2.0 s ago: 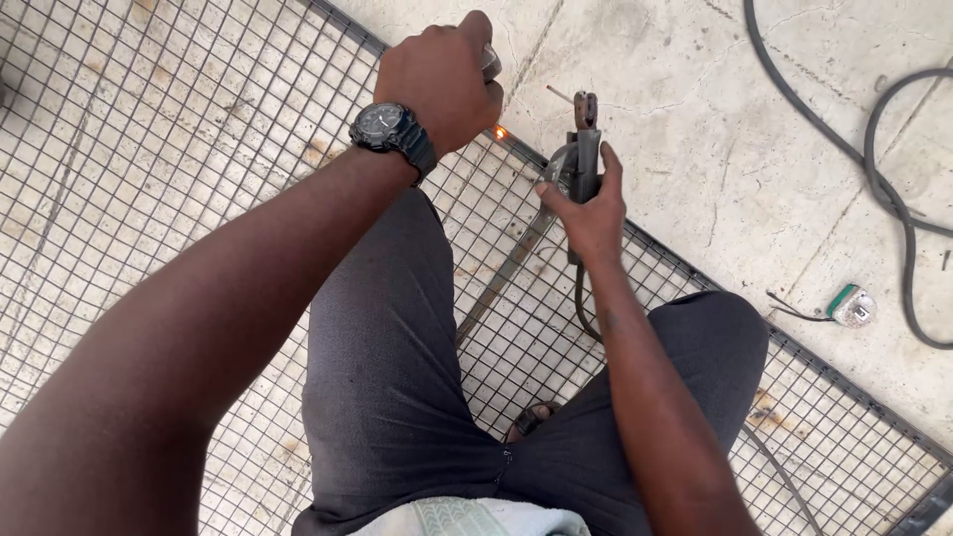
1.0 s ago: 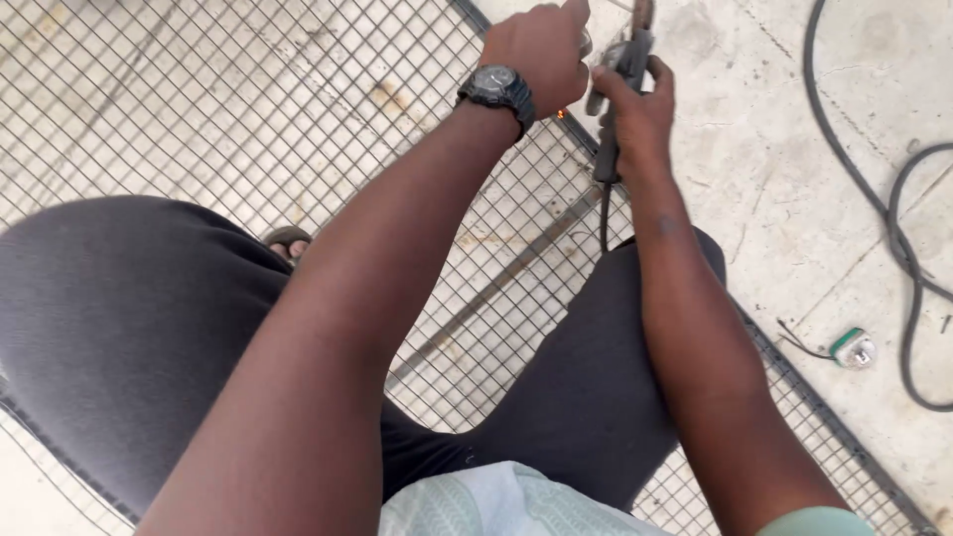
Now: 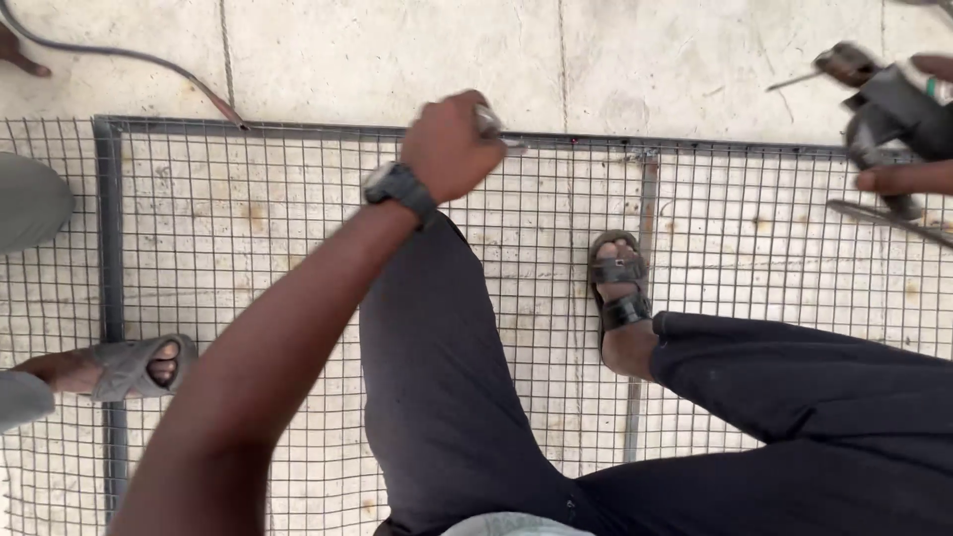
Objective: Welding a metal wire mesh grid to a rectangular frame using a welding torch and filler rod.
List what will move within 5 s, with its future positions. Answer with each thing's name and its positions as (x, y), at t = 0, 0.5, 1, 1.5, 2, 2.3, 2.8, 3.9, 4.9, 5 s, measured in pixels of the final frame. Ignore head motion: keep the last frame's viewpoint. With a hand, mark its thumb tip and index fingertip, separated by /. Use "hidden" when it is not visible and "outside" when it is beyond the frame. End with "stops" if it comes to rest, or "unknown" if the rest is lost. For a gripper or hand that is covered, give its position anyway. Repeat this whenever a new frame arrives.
black welding electrode holder with cable: (901, 112) (670, 214) (613, 222) (579, 200) (580, 205) (578, 204) (579, 208) (648, 203) (620, 207) (616, 205)
flat steel chisel: (494, 128) (477, 115) (505, 153) (531, 156) (564, 151) (580, 143) (585, 150) (595, 155) (536, 143) (528, 147)
short welding rod stub: (792, 80) (711, 104) (627, 129) (537, 156) hidden hidden hidden (621, 134) (585, 138) (580, 147)
left hand: (499, 141)/(490, 123) (476, 126)/(466, 102) (505, 171)/(489, 151) (533, 173)/(514, 153) (562, 177)/(543, 148) (574, 167)/(559, 137) (582, 174)/(562, 141) (586, 178)/(570, 145) (538, 147)/(521, 134) (531, 151)/(511, 136)
right hand: (861, 170)/(898, 109) (645, 237)/(679, 175) (583, 256)/(623, 197) (550, 249)/(587, 182) (554, 251)/(592, 184) (552, 250)/(589, 183) (553, 252)/(588, 182) (620, 221)/(663, 186) (643, 193)/(607, 192) (607, 222)/(618, 172)

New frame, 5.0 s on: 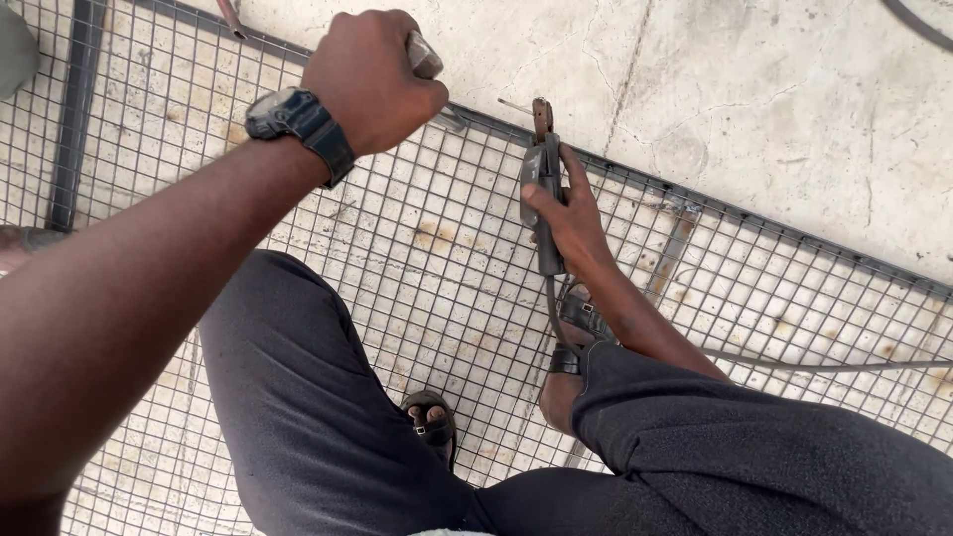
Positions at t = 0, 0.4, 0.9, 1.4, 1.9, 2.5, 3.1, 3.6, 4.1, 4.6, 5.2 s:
black welding electrode holder with cable: (545, 179) (539, 170) (532, 171) (532, 171) (534, 171) (606, 144) outside (516, 155) (504, 153) (502, 156) (489, 151)
flat steel chisel: (430, 77) (433, 67) (458, 62) (458, 63) (462, 62) (452, 62) (368, 57) (378, 42) (370, 56) (395, 76) (401, 77)
short welding rod stub: (515, 106) (496, 120) hidden hidden hidden (571, 68) hidden hidden hidden (469, 97) (472, 99)
left hand: (430, 81)/(415, 62) (435, 82)/(413, 53) (457, 88)/(437, 46) (456, 88)/(435, 48) (456, 88)/(437, 51) (450, 90)/(435, 55) (355, 18)/(342, 23) (373, 20)/outside outside/(343, 19) (379, 1)/(379, 20) (385, 7)/(380, 13)
right hand: (523, 191)/(562, 148) (508, 224)/(552, 145) (504, 224)/(546, 146) (505, 223)/(545, 146) (505, 221)/(546, 143) (568, 194)/(627, 114) outside (484, 181)/(539, 124) (464, 200)/(520, 134) (465, 199)/(520, 134) (469, 207)/(510, 130)

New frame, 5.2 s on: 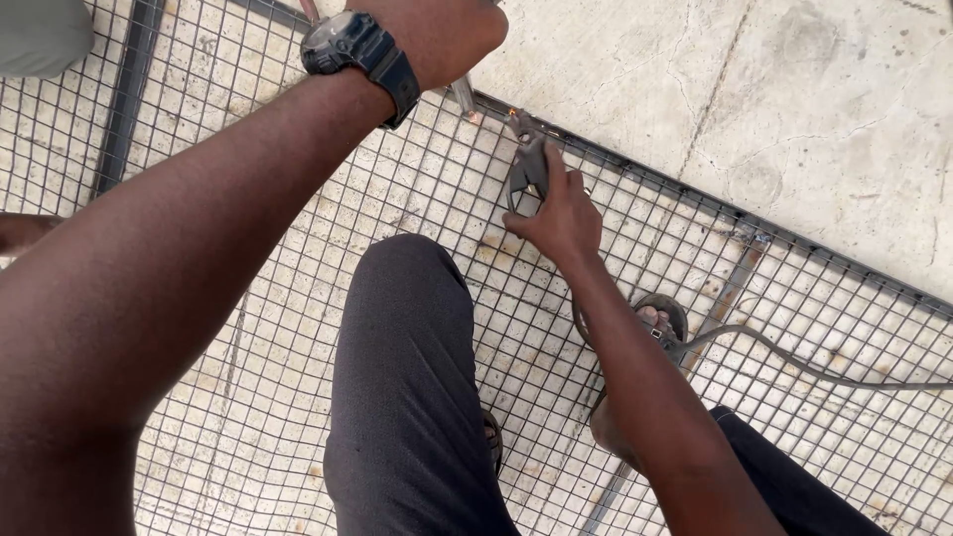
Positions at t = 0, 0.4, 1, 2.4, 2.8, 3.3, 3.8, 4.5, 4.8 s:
black welding electrode holder with cable: (532, 167) (548, 175) (535, 169) (537, 163) (595, 158) (622, 119) (567, 189) (502, 178) (494, 182)
flat steel chisel: (463, 86) (461, 85) (462, 82) (469, 73) (470, 86) (411, 62) stops
short welding rod stub: (522, 115) (524, 117) hidden hidden (597, 86) (650, 17) (575, 109) hidden hidden
left hand: (460, 20)/(453, 24) (479, 10)/(472, 17) (463, 20)/(458, 22) outside/(481, 10) (481, 5)/(478, 20) (408, 8)/(400, 18) (400, 4)/(394, 19) (411, 85)/(395, 65) (418, 88)/(395, 62)
right hand: (506, 219)/(554, 149) (507, 217)/(570, 153) (498, 217)/(559, 144) (500, 210)/(563, 137) (558, 179)/(616, 147) (652, 88)/(622, 96) (587, 149)/(563, 165) (463, 215)/(512, 164) (460, 223)/(510, 163)

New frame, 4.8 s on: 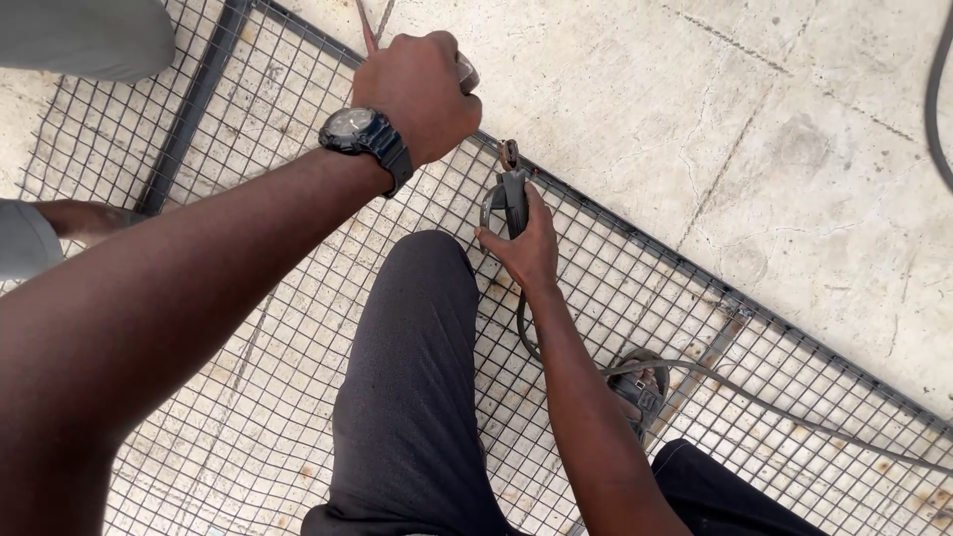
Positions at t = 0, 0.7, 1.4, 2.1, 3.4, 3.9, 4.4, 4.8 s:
flat steel chisel: (466, 74) (487, 50) (495, 46) (498, 49) (493, 44) (508, 30) (511, 30) (515, 24)
left hand: (463, 98)/(445, 72) (475, 77)/(460, 45) (480, 75)/(466, 44) (489, 78)/(472, 48) (484, 75)/(468, 54) (491, 62)/(486, 51) (489, 58)/(493, 48) (493, 53)/(497, 45)
right hand: (475, 233)/(530, 185) (481, 223)/(536, 172) (483, 223)/(540, 170) (485, 224)/(541, 174) (493, 222)/(542, 178) stops

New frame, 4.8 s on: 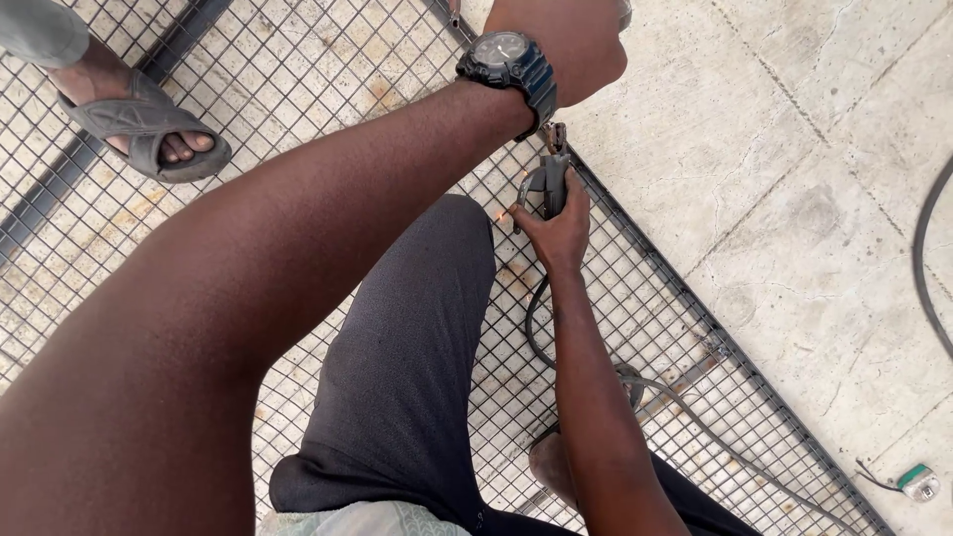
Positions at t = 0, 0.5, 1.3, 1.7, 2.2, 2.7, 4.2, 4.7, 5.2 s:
black welding electrode holder with cable: (552, 182) (555, 181) (555, 181) (557, 181) (573, 182) (682, 173) (702, 234) (702, 234) hidden
flat steel chisel: (622, 15) (626, 15) (640, 16) (645, 14) (638, 21) (632, 29) (196, 267) outside (30, 325)
left hand: (591, 37)/(593, 30) (595, 36)/(601, 29) (607, 39)/(608, 37) (610, 38)/(604, 36) (603, 42)/(612, 40) (605, 55)/(606, 32) (180, 297)/(170, 296) (12, 395)/outside (44, 341)/(39, 338)
right hand: (512, 212)/(573, 170) (512, 210)/(574, 169) (513, 209)/(577, 169) (515, 207)/(579, 169) (526, 210)/(589, 171) (657, 187)/(679, 158) unknown

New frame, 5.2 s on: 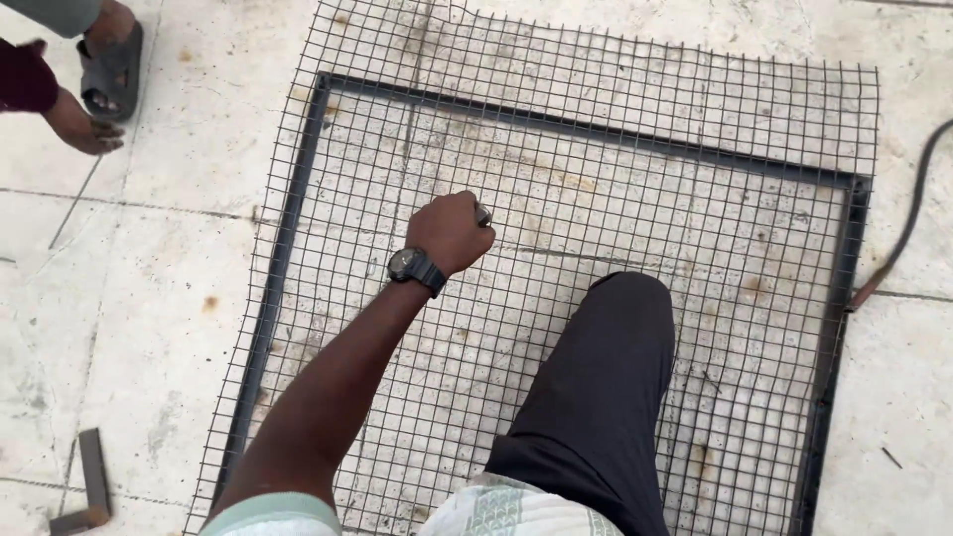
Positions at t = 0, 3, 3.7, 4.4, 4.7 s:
flat steel chisel: (482, 216) (370, 287) hidden hidden hidden
long welding rod: (551, 253) hidden hidden outside outside
left hand: (480, 230)/(470, 223) (397, 349)/(393, 329) unknown

